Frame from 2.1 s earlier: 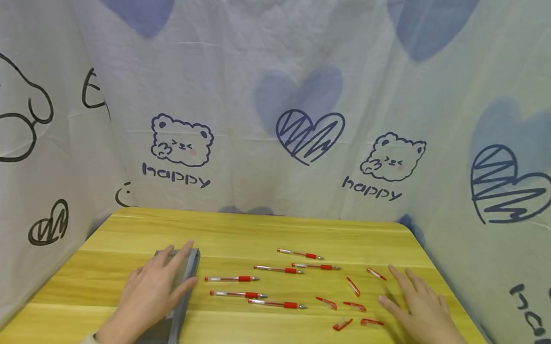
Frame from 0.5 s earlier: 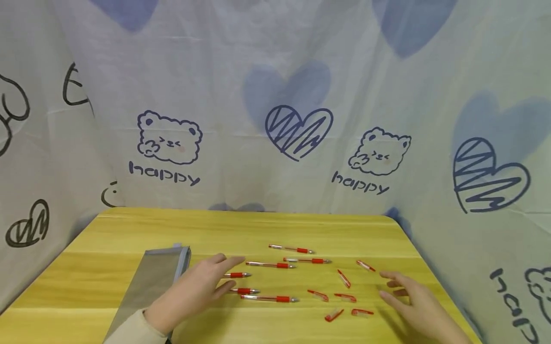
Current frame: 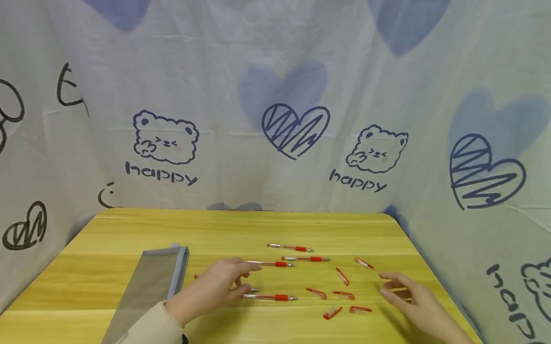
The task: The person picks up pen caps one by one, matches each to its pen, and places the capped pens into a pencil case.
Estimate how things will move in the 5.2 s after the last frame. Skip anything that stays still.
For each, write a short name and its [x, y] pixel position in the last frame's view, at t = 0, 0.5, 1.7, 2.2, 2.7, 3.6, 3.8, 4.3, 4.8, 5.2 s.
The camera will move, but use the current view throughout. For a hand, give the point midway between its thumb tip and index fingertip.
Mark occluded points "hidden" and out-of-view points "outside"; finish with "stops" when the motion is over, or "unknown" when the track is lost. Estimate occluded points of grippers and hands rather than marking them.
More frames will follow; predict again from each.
red gel pen: [269, 297] [269, 297] [277, 299] [278, 301] [276, 305] [278, 314] [277, 315] [277, 320] [277, 322] [278, 325]
left hand: [256, 274] [269, 280] [280, 292] [280, 294] [278, 297] [283, 306] [283, 307] [283, 310] [283, 312] [282, 315]
right hand: [372, 278] [377, 273] [375, 265] [374, 264] [372, 261] [360, 250] [358, 250] [354, 252] [351, 254] [349, 255]

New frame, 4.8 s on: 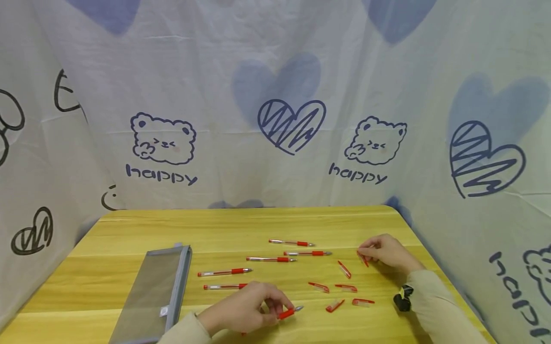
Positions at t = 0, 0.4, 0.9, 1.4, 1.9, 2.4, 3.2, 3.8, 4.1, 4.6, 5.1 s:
red gel pen: [278, 316] [279, 319] [278, 319] [278, 320] [277, 319] [275, 317] [274, 308] [276, 304] [276, 301] [278, 301] [282, 299]
clear pen cap with red clip: [364, 258] [362, 259] [361, 258] [365, 259] [359, 257] [353, 254] [331, 261] [321, 267] [315, 270] [311, 275] [306, 282]
left hand: [284, 307] [283, 309] [282, 310] [282, 310] [280, 310] [278, 310] [277, 301] [280, 294] [281, 292] [283, 291] [286, 291]
right hand: [352, 248] [350, 249] [350, 249] [351, 249] [348, 246] [341, 242] [327, 246] [319, 252] [314, 254] [310, 259] [308, 265]

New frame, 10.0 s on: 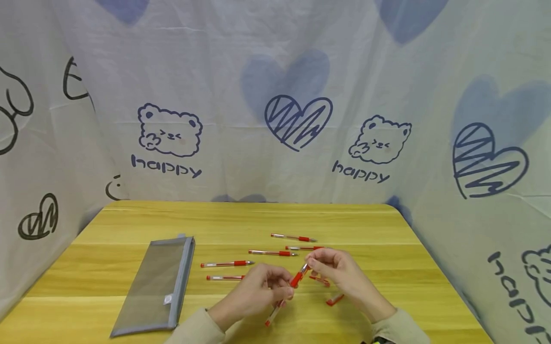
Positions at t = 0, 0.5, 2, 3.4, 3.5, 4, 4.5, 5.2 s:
red gel pen: [288, 291] [289, 291] [289, 291] [266, 301] [264, 304] [255, 304] [246, 302] [240, 304]
clear pen cap with red clip: [305, 269] [305, 269] [305, 269] [289, 284] [286, 287] [278, 292] [271, 295] [262, 301]
left hand: [292, 284] [293, 284] [295, 284] [272, 295] [269, 296] [260, 299] [251, 299] [244, 301]
right hand: [303, 256] [303, 255] [303, 256] [300, 265] [301, 265] [307, 264] [312, 266] [322, 263]

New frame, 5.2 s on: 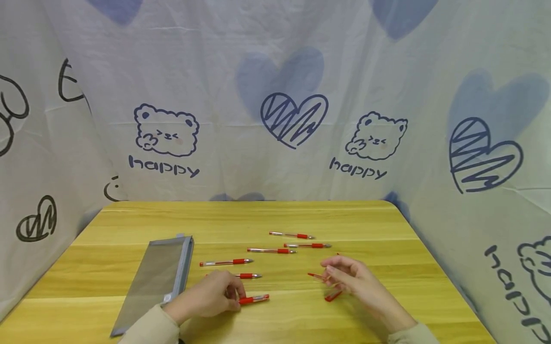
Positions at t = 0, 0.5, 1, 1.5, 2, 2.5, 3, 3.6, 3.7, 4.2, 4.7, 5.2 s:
left hand: [243, 299] [237, 300] [236, 298] [240, 287] [236, 274] [238, 270] [239, 269] [240, 271] [240, 271] [241, 273] [242, 273] [238, 275]
right hand: [320, 260] [326, 262] [329, 262] [333, 262] [337, 263] [354, 263] [360, 262] [362, 262] [362, 261] [361, 253] [356, 253] [348, 255]

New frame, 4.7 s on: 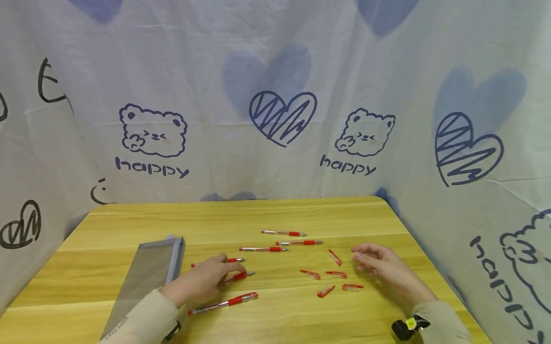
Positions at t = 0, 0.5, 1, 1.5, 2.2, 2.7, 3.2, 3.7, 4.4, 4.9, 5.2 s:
right hand: [347, 248] [339, 251] [336, 254] [334, 254] [332, 258] stops

